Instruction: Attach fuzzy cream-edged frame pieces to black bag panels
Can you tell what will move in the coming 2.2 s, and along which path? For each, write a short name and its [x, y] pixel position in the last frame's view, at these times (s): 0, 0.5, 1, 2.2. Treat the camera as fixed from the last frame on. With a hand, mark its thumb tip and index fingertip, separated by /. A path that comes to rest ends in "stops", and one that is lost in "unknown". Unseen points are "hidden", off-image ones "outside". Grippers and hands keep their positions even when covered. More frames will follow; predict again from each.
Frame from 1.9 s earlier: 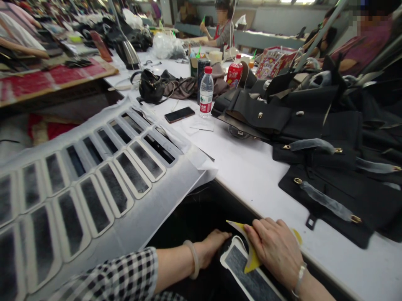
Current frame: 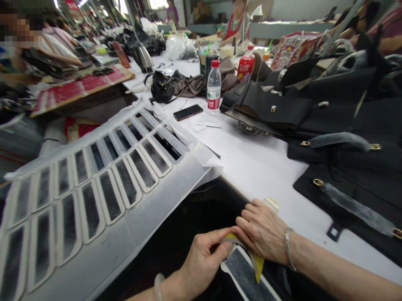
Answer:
black bag with cream-edged panel: [247, 278] [248, 285] [253, 292] [254, 287]
yellow curved scraper tool: [252, 249] [256, 263] [264, 281] [251, 234]
left hand: [233, 243]/[241, 233] [232, 243]/[244, 241] [234, 247]/[246, 240] [236, 247]/[245, 245]
right hand: [233, 228]/[243, 233] [240, 238]/[248, 249] [255, 245]/[267, 267] [236, 237]/[237, 240]

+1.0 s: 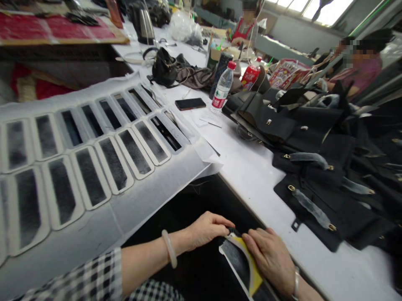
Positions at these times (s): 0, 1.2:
yellow curved scraper tool: [250, 261] [244, 224]
right hand: [246, 233]/[251, 250] [232, 227]/[230, 229]

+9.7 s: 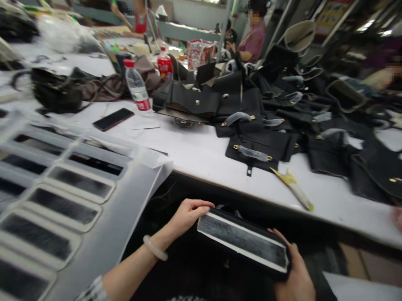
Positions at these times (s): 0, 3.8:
black bag with cream-edged panel: [243, 240] [211, 234]
yellow curved scraper tool: [292, 186] [232, 203]
left hand: [211, 208]/[216, 207] [197, 224]/[201, 204]
right hand: [292, 241]/[276, 230] [195, 196]/[198, 214]

